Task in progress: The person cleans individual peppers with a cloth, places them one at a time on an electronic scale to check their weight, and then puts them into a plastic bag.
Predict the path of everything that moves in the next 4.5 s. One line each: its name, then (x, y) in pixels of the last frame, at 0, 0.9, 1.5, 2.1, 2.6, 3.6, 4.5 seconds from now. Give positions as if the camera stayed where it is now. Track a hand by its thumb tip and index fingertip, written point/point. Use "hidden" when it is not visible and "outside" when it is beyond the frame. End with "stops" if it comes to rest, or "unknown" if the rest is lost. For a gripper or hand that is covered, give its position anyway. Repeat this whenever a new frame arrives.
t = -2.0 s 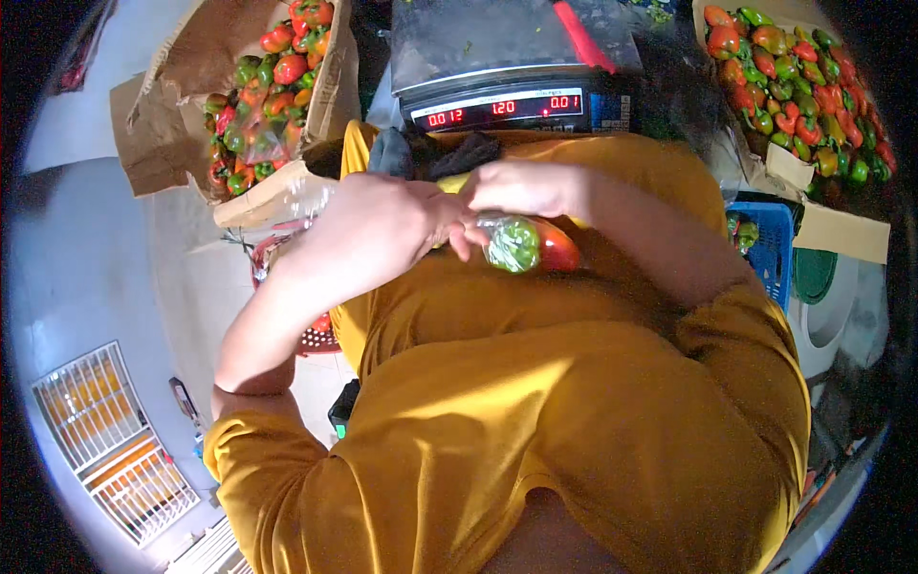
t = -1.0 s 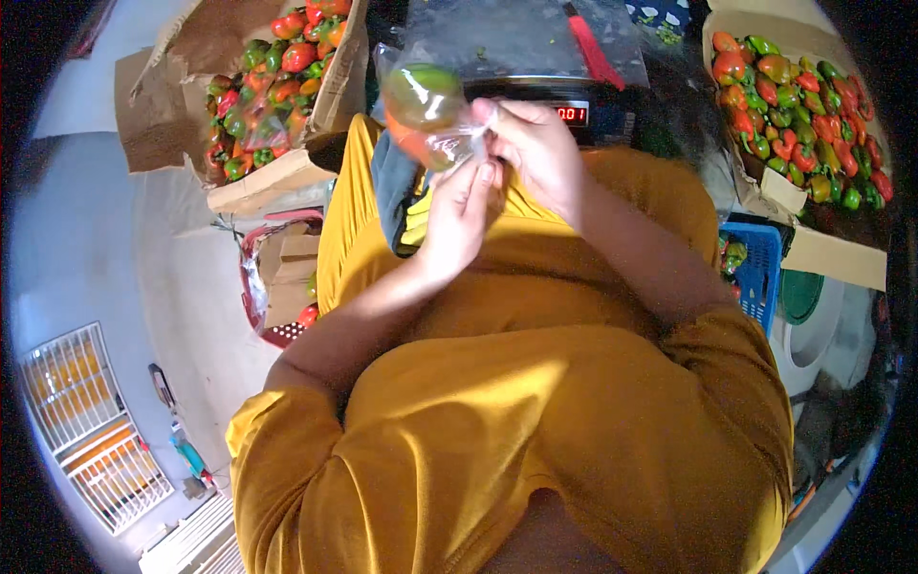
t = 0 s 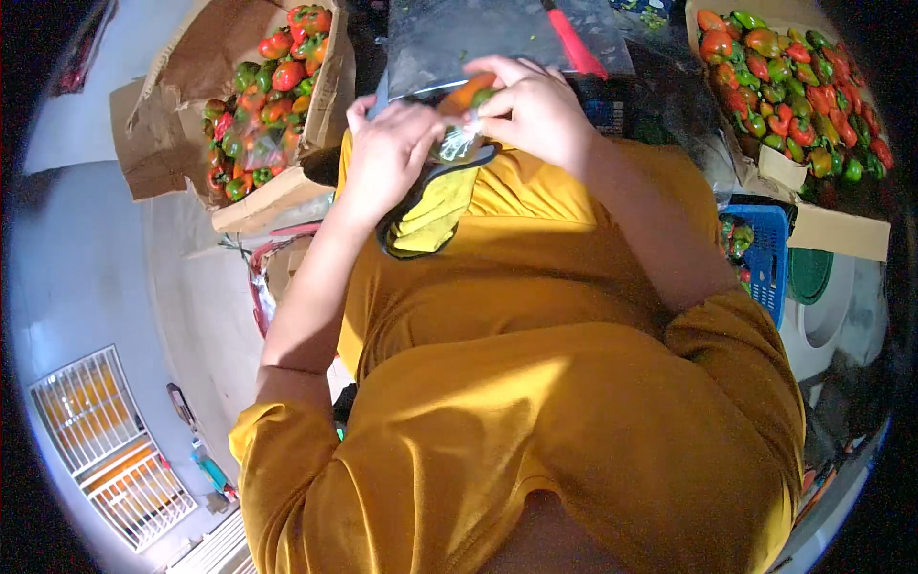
small clear bag of peppers: (465, 112) (472, 152) (476, 152) (492, 143) (501, 139) (526, 133) (513, 146)
left hand: (439, 131)/(436, 129) (472, 134)/(465, 129) (468, 136)/(467, 135) (468, 127)/(468, 130) (466, 114)/(469, 114) (502, 127)/(498, 119) (510, 113)/(510, 98)
right hand: (478, 126)/(476, 117) (480, 138)/(488, 135) (485, 152)/(499, 139) (477, 115)/(488, 121) (487, 105)/(481, 108) (515, 52)/(503, 63) (480, 84)/(475, 91)

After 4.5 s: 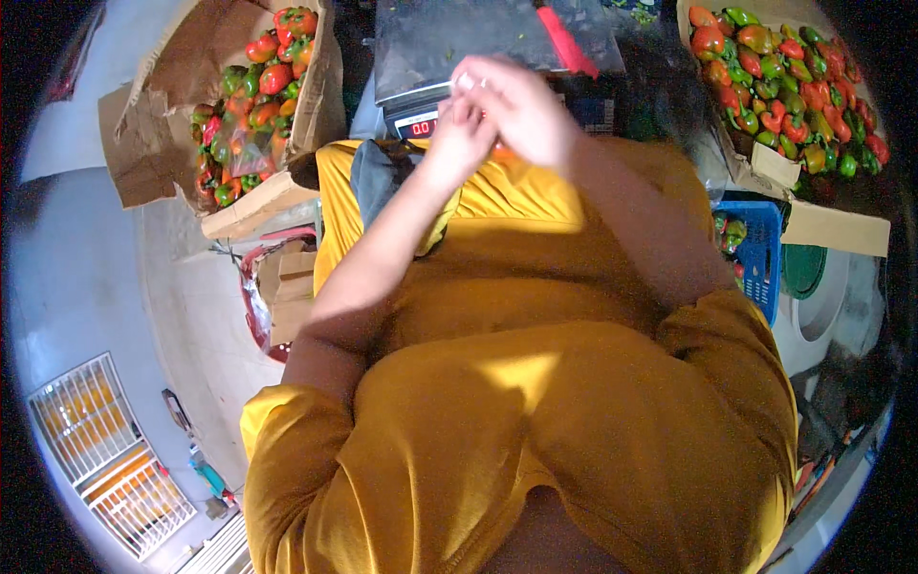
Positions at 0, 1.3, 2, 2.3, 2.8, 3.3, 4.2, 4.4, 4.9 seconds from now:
small clear bag of peppers: (501, 146) (503, 142) (500, 159) (472, 137) (459, 134) (455, 141) (481, 167) (476, 169) (501, 169)
red utility knife: (565, 39) (565, 39) (565, 39) (555, 15) (482, 91) (475, 107) (499, 144) (511, 148) (539, 158)
left hand: (498, 113)/(497, 97) (508, 207)/(522, 203) (487, 161)/(488, 158) (447, 102)/(458, 108) (434, 83)/(439, 90) (433, 87)/(440, 91) (478, 140)/(489, 130) (484, 139)/(492, 137) (498, 144)/(504, 152)
right hand: (467, 85)/(462, 92) (544, 226)/(557, 250) (566, 48)/(579, 42) (560, 27)/(566, 15) (491, 92)/(479, 88) (449, 129)/(473, 113) (477, 167)/(505, 165) (487, 168)/(517, 167) (533, 157)/(553, 160)

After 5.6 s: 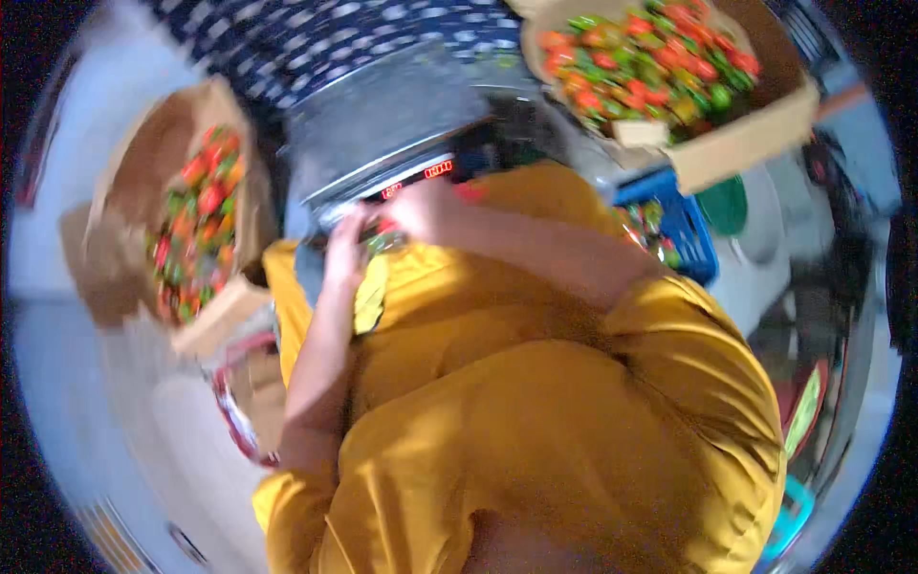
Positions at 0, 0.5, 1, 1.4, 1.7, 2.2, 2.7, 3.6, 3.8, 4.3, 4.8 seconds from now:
small clear bag of peppers: (387, 234) (660, 215) hidden hidden hidden hidden hidden hidden hidden hidden hidden
red utility knife: (462, 194) (695, 221) (662, 299) (601, 248) (564, 243) (561, 229) (481, 266) (458, 276) (460, 268) (401, 201) (417, 250)
scrap of clear plastic: hidden (326, 222) (343, 225) (289, 218) (195, 261) (203, 331) hidden hidden hidden hidden hidden
stack of clear plastic bags: (300, 212) (300, 212) (300, 212) (300, 212) (300, 212) (300, 212) (300, 212) (300, 212) (291, 183) (248, 234) (333, 236)
left hand: (357, 212)/(369, 211) (329, 212)/(341, 212) (342, 224)/(353, 217) (302, 245)/(309, 240) (192, 268)/(203, 264) (199, 344)/(196, 340) (259, 331)/(255, 322) (314, 231)/(292, 200) (309, 217)/(298, 202) (241, 247)/(250, 242) (259, 211)/(290, 199)
right hand: (390, 221)/(388, 213) (674, 231)/(675, 228) (641, 311)/(618, 299) (586, 252)/(577, 228) (543, 234)/(535, 222) (544, 196)/(532, 213) (470, 261)/(456, 249) (444, 285)/(413, 278) (443, 271)/(422, 270) (373, 228)/(364, 187) (366, 196)/(355, 211)

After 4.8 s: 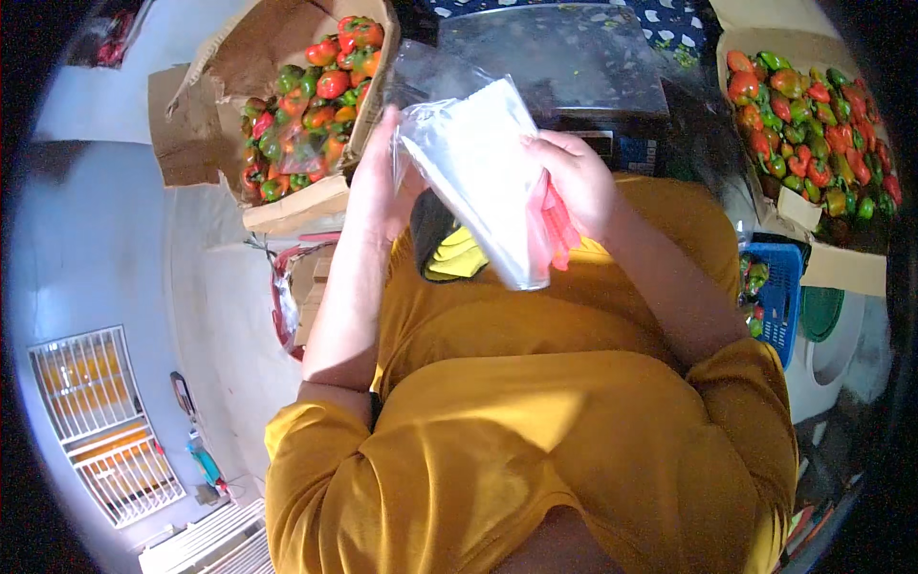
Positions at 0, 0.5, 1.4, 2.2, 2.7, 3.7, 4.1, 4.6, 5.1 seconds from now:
red utility knife: (555, 222) (557, 224) (566, 224) (565, 235) (683, 119) hidden hidden (673, 159) (673, 159)
grey and yellow cloth: (448, 241) (448, 241) (448, 241) (448, 241) (448, 241) (448, 241) (448, 241) (448, 241) (459, 207)
stack of clear plastic bags: (476, 175) (484, 178) (479, 184) (481, 184) (422, 86) (422, 118) stops
empty clear plastic bag: hidden hidden hidden (516, 161) (678, 71) (684, 89) (686, 99) hidden hidden
left hand: (393, 117)/(431, 114) (484, 171)/(473, 139) (454, 154)/(436, 123) (465, 168)/(448, 127) (417, 117)/(425, 96) (328, 138)/(312, 139) (314, 154)/(305, 150) (362, 157)/(334, 137) (443, 210)/(439, 198)
right hand: (521, 143)/(503, 154) (531, 138)/(506, 144) (517, 165)/(510, 174) (510, 184)/(529, 191) (690, 72)/(684, 61) (676, 123)/(665, 106) (659, 137)/(652, 129) (663, 97)/(666, 100) (506, 223)/(507, 215)

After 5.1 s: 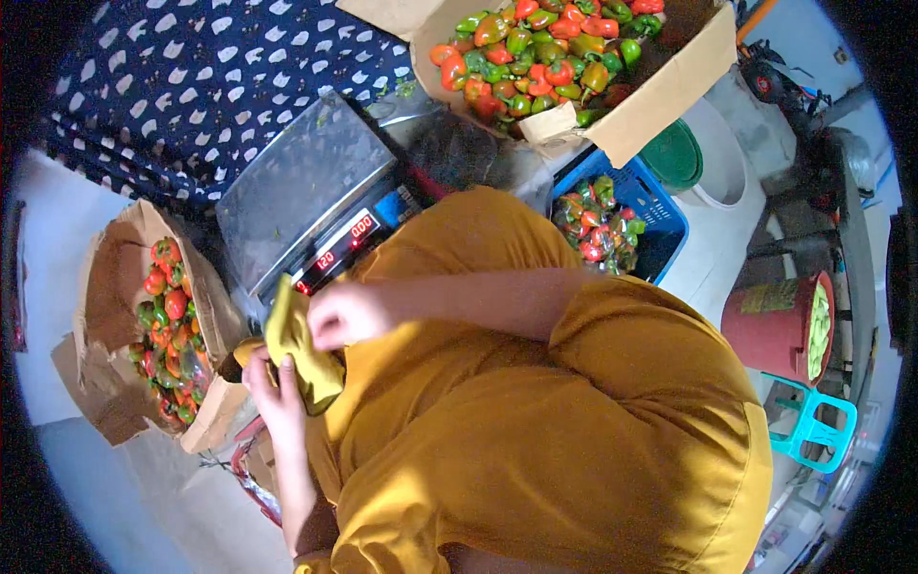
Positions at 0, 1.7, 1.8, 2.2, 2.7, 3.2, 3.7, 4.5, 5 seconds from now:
grey and yellow cloth: (301, 349) (357, 326) stops
empty clear plastic bag: hidden (298, 342) (339, 359) (275, 314) (277, 323) (288, 316) (290, 280) (299, 275) (292, 278)
left hand: (284, 362)/(277, 354) (267, 352)/(262, 337) (320, 365)/(315, 345) (224, 342)/(234, 346) (209, 341)/(219, 342) (224, 339)/(227, 336) (231, 327)/(239, 331) (249, 331)/(253, 324) (251, 330)/(246, 320)
right hand: (323, 342)/(322, 336) (338, 331)/(299, 287) (332, 352)/(287, 312) (341, 296)/(356, 297) (342, 302)/(364, 311) (335, 270)/(348, 278) (345, 219)/(344, 219) (347, 213)/(345, 216) (331, 255)/(322, 219)

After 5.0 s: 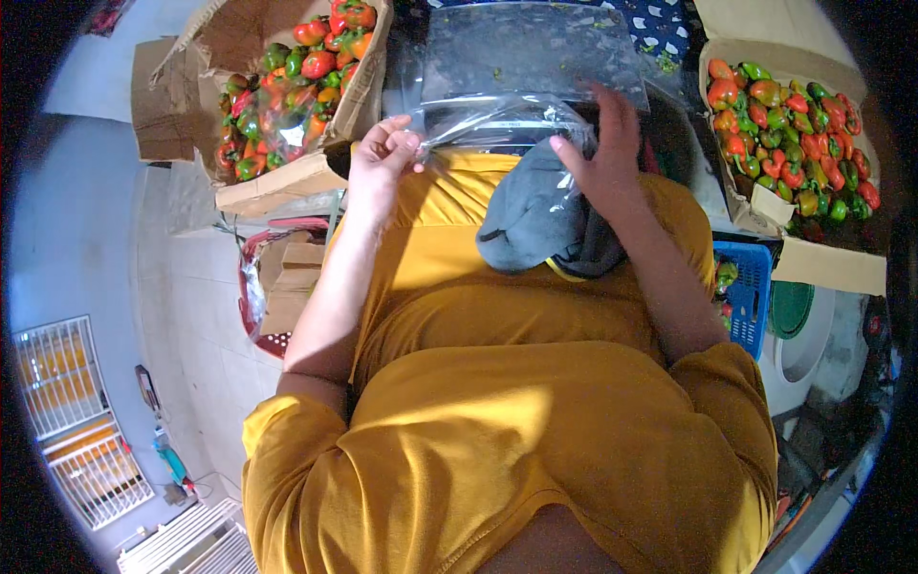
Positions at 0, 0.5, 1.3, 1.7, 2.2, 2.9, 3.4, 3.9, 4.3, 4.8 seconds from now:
red utility knife: (649, 156) (649, 156) (649, 156) (649, 156) (649, 156) (649, 156) (649, 156) (649, 156) (653, 146) (657, 137)
empty clear plastic bag: (495, 123) (573, 141) (568, 139) (563, 142) (525, 157) (486, 150) (476, 167) (456, 120) (399, 117) (395, 122)
left hand: (413, 136)/(410, 124) (513, 182)/(502, 128) (505, 176)/(505, 157) (514, 199)/(500, 202) (495, 179)/(489, 171) (453, 127)/(469, 124) (454, 140)/(448, 135) (411, 131)/(411, 102) (395, 140)/(387, 118) (389, 145)/(383, 128)
right hand: (559, 138)/(577, 103) (508, 202)/(513, 198) (515, 183)/(512, 190) (509, 196)/(503, 198) (530, 160)/(527, 169) (509, 182)/(505, 186) (495, 187)/(500, 183) (526, 175)/(523, 137) (640, 153)/(648, 156) (648, 147)/(648, 149)

